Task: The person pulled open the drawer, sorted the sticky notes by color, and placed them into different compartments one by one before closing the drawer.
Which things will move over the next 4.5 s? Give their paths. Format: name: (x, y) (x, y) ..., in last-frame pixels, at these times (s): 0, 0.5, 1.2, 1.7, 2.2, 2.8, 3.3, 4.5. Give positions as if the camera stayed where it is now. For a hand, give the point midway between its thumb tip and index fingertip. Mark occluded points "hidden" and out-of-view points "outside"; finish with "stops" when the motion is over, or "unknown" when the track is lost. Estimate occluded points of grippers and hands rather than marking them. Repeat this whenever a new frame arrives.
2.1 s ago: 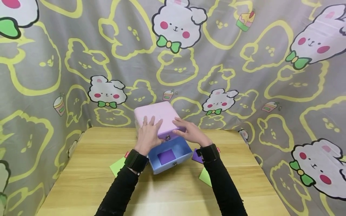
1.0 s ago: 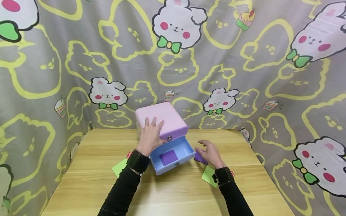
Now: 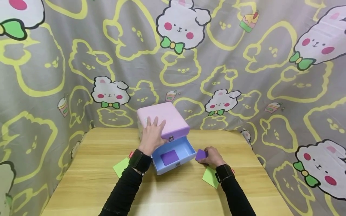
purple sticky note pad: (202, 155) (204, 154) (210, 149) (216, 136) (214, 126) (198, 133) (192, 136) (183, 144)
right hand: (203, 158) (204, 157) (215, 149) (222, 137) (220, 130) (204, 134) (197, 137) (188, 144)

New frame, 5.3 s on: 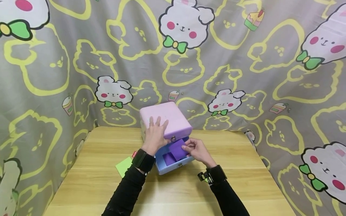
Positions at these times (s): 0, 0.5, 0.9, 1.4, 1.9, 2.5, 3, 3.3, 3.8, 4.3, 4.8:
purple sticky note pad: (179, 150) (179, 151) (178, 153) (176, 154) (175, 155) (173, 157) (172, 156) (172, 157) (174, 155) stops
right hand: (183, 148) (183, 150) (182, 152) (182, 152) (181, 153) (181, 154) (180, 153) (181, 151) (184, 148) (190, 154) (183, 165)

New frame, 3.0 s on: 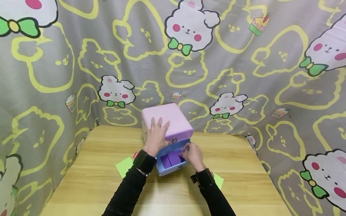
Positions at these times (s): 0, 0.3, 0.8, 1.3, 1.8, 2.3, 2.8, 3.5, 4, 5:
blue plastic drawer: (176, 158) (176, 158) (176, 158) (176, 158) (176, 158) (178, 157) (176, 153) (174, 149) stops
right hand: (181, 155) (182, 153) (185, 150) (191, 156) (184, 167) (181, 168) (178, 162) (172, 156) stops

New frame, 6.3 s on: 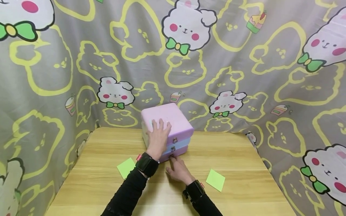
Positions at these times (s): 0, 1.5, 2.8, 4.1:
purple plastic drawer: (174, 154) (174, 156) (174, 163) (176, 165)
right hand: (169, 164) (171, 174) (176, 187) (176, 189)

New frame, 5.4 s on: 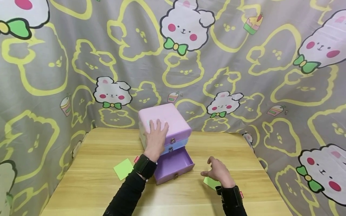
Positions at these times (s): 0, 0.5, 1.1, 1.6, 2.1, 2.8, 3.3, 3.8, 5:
green sticky note pad: (212, 182) (214, 181) (212, 181) (212, 181) (213, 181) (213, 177) (210, 162) (196, 156) (175, 157)
right hand: (206, 171) (212, 174) (211, 181) (211, 180) (212, 180) (217, 173) (215, 158) (201, 152) (178, 154)

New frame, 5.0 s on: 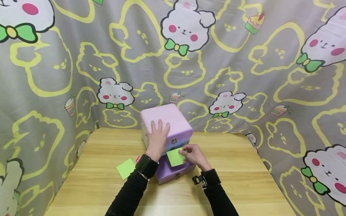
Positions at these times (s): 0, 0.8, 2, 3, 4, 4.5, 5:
green sticky note pad: (176, 157) (173, 165) (172, 167) stops
right hand: (180, 154) (177, 161) (178, 160) (182, 136) (175, 121) (175, 118) (176, 117)

